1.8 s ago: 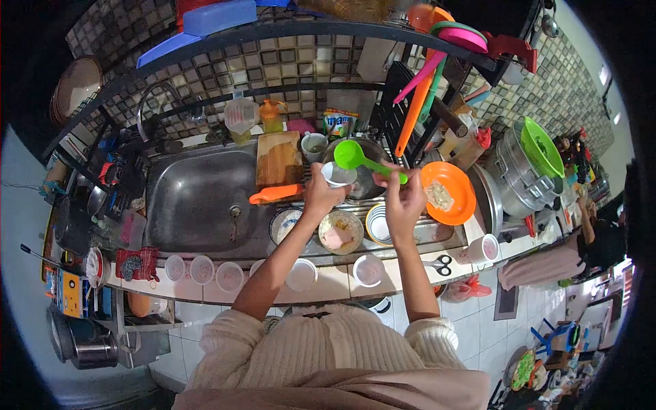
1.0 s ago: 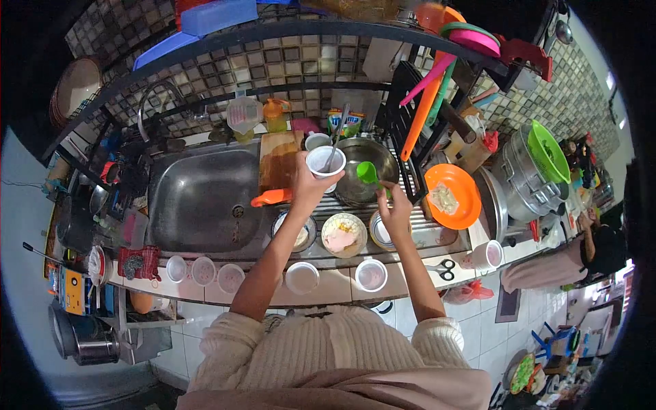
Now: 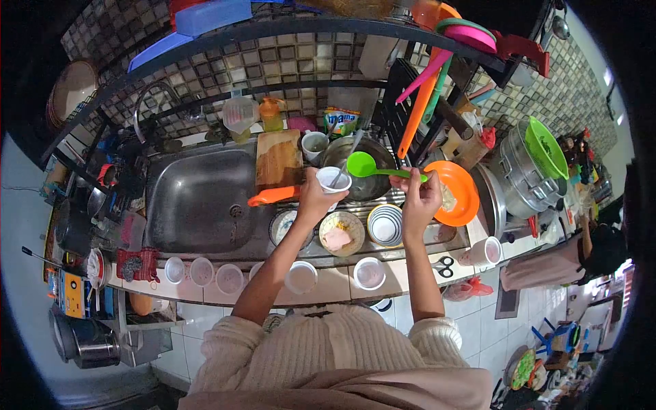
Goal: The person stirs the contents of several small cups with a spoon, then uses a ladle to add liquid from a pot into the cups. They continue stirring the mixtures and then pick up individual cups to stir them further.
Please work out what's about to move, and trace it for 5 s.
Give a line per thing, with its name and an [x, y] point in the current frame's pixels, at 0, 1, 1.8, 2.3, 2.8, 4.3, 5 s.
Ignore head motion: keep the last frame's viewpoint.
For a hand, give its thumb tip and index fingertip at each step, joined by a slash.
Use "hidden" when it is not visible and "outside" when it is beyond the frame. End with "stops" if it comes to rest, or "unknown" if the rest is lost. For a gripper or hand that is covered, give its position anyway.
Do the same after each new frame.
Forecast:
white plastic cup: [334, 180] [325, 174] [333, 186] [338, 184] [306, 194] [301, 203] [319, 195]
metal spoon: [347, 159] [338, 150] [348, 164] [340, 179] [333, 176] [310, 171] [330, 168]
green plastic ladle: [377, 169] [371, 182] [385, 172] [364, 171] [367, 182] [371, 181] [367, 176]
left hand: [346, 191]/[323, 174] [339, 185]/[314, 167] [347, 199]/[326, 181] [352, 197]/[329, 178] [326, 211]/[298, 182] [323, 215]/[289, 191] [335, 203]/[306, 184]
right hand: [416, 169]/[411, 176] [384, 192]/[384, 188] [419, 172]/[416, 180] [388, 211]/[392, 206] [379, 191]/[381, 186] [388, 187]/[389, 184] [411, 174]/[405, 179]

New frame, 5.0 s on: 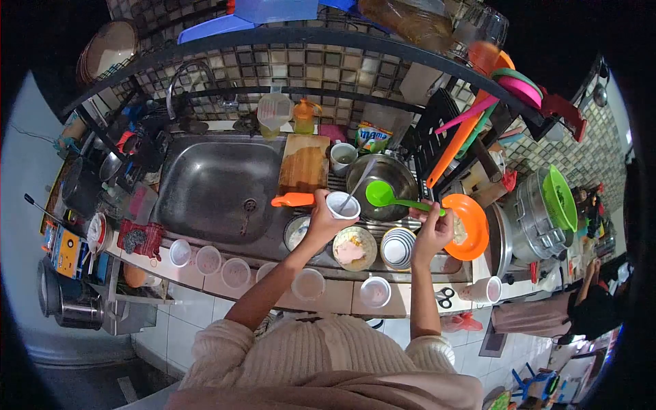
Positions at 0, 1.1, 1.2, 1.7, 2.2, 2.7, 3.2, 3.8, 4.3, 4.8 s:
white plastic cup: [342, 207] [296, 280] [314, 295] [339, 305] [343, 296] stops
metal spoon: [358, 183] [303, 244] [324, 263] [347, 319] [350, 301] stops
green plastic ladle: [397, 200] [383, 200] stops
left hand: [356, 219]/[332, 195] [321, 296]/[290, 258] [336, 312]/[309, 272] [355, 317]/[339, 287] [356, 304]/[340, 282] stops
right hand: [436, 205]/[429, 208] [394, 240]/[414, 219] [355, 268]/[362, 233] [355, 323]/[353, 317] [358, 306]/[356, 300] [354, 301]/[353, 296] [355, 294]/[355, 290] [351, 302]/[351, 297] [352, 298]/[353, 293] [356, 297]/[356, 292]

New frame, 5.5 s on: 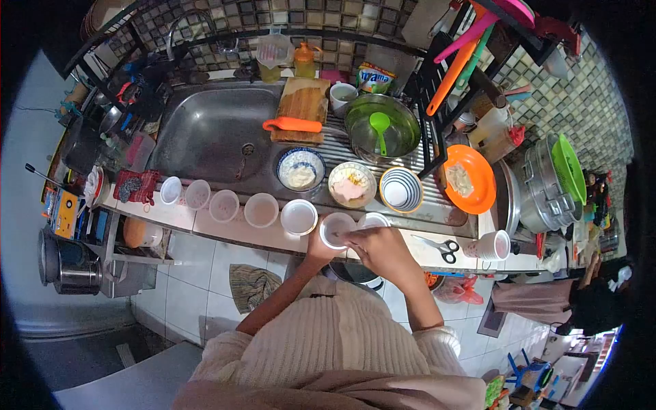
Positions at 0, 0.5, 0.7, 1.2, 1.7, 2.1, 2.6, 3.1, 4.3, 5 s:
metal spoon: [340, 235] [345, 227] [344, 224] [343, 220] [341, 226] [340, 217] [343, 217] [350, 227] [344, 226] [340, 225]
right hand: [351, 246]/[347, 238] [353, 233]/[352, 230] [351, 224]/[351, 220] [346, 224]/[349, 219] [348, 221]/[348, 216] [344, 215]/[345, 210] [345, 216]/[346, 210] [357, 231]/[357, 223] [350, 233]/[349, 226] [349, 224]/[348, 219]

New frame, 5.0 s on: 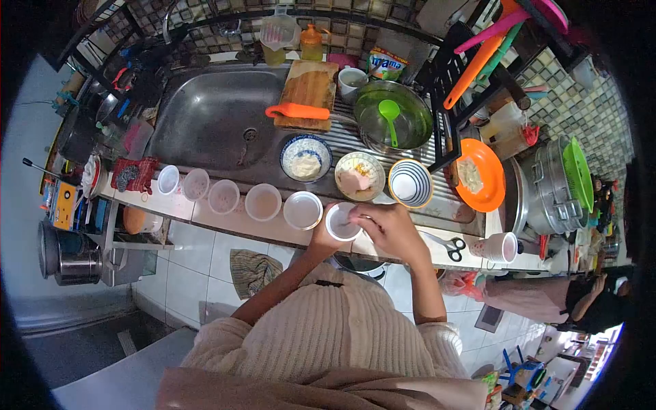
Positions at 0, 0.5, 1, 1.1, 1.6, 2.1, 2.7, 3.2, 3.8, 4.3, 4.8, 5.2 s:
metal spoon: [347, 222] [349, 221] [346, 214] [349, 208] [351, 210] [351, 216] [353, 212] [351, 220] [352, 219] [354, 208] [362, 213] [370, 211]
right hand: [357, 222]/[355, 216] [353, 218]/[352, 217] [349, 211]/[349, 208] [350, 203]/[351, 200] [358, 200]/[357, 199] [357, 212]/[356, 209] [362, 198]/[361, 195] [358, 211]/[356, 207] [357, 209]/[353, 204] [359, 200]/[359, 193] [406, 187]/[409, 176] [395, 175]/[387, 167]

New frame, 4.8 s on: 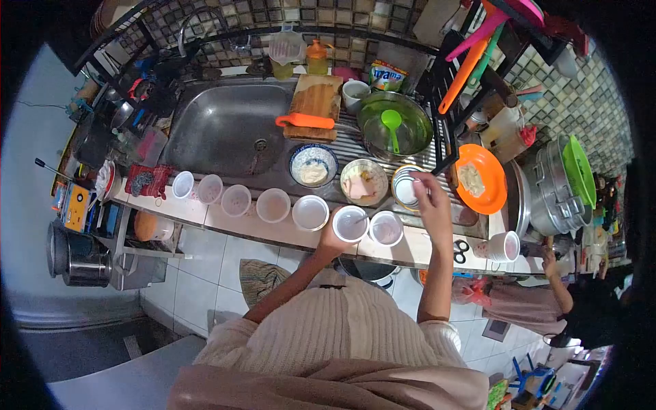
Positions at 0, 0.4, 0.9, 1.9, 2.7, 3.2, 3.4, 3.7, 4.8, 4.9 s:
metal spoon: [367, 216] [374, 214] [376, 214] [377, 215] stops
right hand: [405, 187]/[408, 178] [397, 178]/[389, 172] [366, 189]/[357, 184] [429, 210]/[421, 196] [360, 255]/[368, 229] [357, 256]/[366, 233] [357, 256]/[366, 233] [355, 259]/[363, 237] [365, 265]/[359, 239] [367, 263]/[363, 237]

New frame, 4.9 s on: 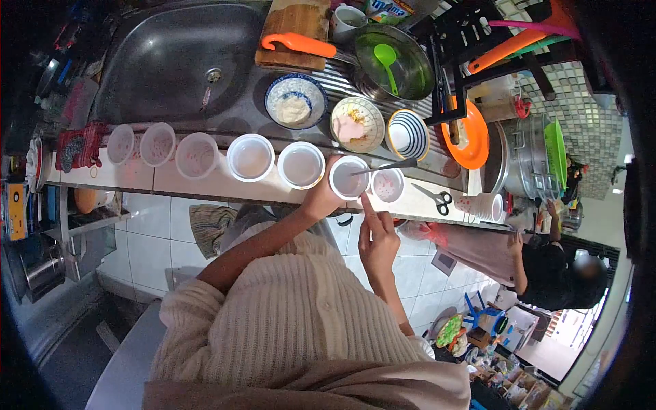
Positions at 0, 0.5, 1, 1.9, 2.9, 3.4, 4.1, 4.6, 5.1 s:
right hand: [367, 222]/[367, 195] [373, 208]/[372, 179] [364, 220]/[370, 188] [371, 221]/[370, 191] [369, 210]/[373, 182] [375, 217]/[375, 191] [373, 208]/[366, 190] [373, 208]/[367, 189] [371, 214]/[364, 195]

